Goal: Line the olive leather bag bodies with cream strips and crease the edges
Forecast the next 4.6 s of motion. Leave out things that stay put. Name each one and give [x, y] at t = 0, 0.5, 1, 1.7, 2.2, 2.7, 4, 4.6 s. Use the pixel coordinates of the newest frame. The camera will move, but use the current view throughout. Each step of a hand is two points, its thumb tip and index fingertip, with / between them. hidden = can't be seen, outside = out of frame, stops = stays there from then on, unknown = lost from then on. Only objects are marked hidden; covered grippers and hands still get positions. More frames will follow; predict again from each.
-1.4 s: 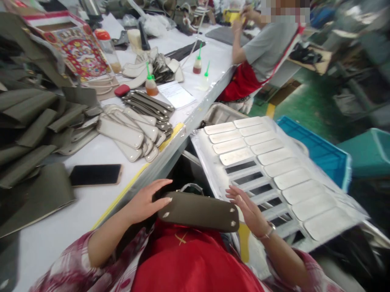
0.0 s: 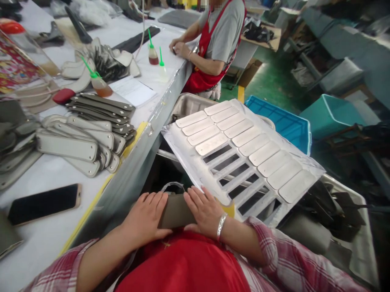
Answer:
olive leather base panel with metal studs: [177, 211] [168, 209] [166, 213] [166, 214] [166, 210] [165, 209] [165, 215] [168, 208]
left hand: [171, 229]/[169, 196] [167, 225]/[165, 197] [162, 205]/[161, 201] [142, 214]/[146, 195] [143, 217]/[141, 199] [142, 211]/[140, 198] [139, 227]/[134, 203] [151, 228]/[152, 198]
right hand: [182, 230]/[183, 194] [165, 230]/[165, 191] [158, 217]/[167, 197] [160, 236]/[166, 199] [153, 228]/[164, 200] [144, 204]/[157, 198] [168, 233]/[169, 196] [166, 228]/[163, 198]

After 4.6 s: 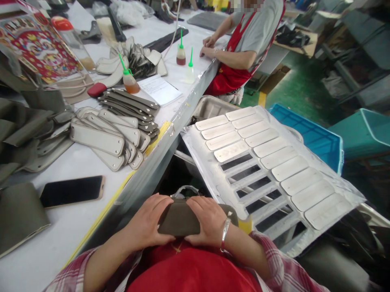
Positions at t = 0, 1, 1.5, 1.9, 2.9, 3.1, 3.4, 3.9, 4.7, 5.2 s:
olive leather base panel with metal studs: [190, 217] [191, 222] [193, 225] [196, 223] [236, 238] [208, 234] [199, 225] [189, 226] [191, 221] [188, 220]
olive leather bag body with cream lining: hidden hidden hidden hidden hidden [160, 211] [176, 233] hidden hidden hidden
left hand: [171, 236]/[174, 204] [179, 239]/[184, 206] [161, 226]/[154, 211] [160, 222]/[145, 233] [281, 274]/[257, 272] [225, 228]/[208, 237] [198, 211]/[178, 219] [155, 219]/[141, 231] [152, 219]/[143, 231] [151, 218]/[143, 229]
right hand: [187, 239]/[185, 205] [199, 243]/[198, 207] [199, 251]/[199, 208] [195, 247]/[196, 205] unknown

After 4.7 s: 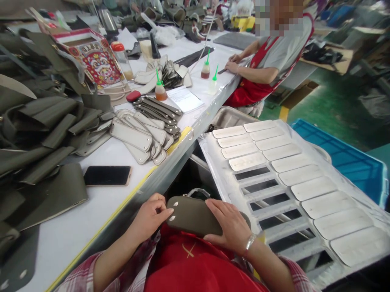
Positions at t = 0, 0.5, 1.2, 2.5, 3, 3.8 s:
olive leather base panel with metal studs: [206, 217] [203, 217] [206, 219] [211, 216] [218, 227] [215, 230]
left hand: [172, 209]/[163, 218] [170, 208]/[163, 216] [170, 213]/[168, 203] [203, 229]/[205, 203] [197, 238]/[211, 221] [186, 250]/[194, 227]
right hand: [206, 238]/[206, 203] [205, 237]/[205, 202] [171, 229]/[174, 198] [213, 238]/[216, 203] [239, 258]/[237, 229] [255, 261]/[255, 236]

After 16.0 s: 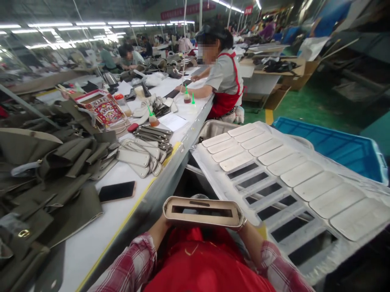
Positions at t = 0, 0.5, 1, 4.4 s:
olive leather bag body: hidden [202, 225] [198, 226] [239, 162]
cream lining strip: [236, 161] [236, 161] [236, 161] [255, 157]

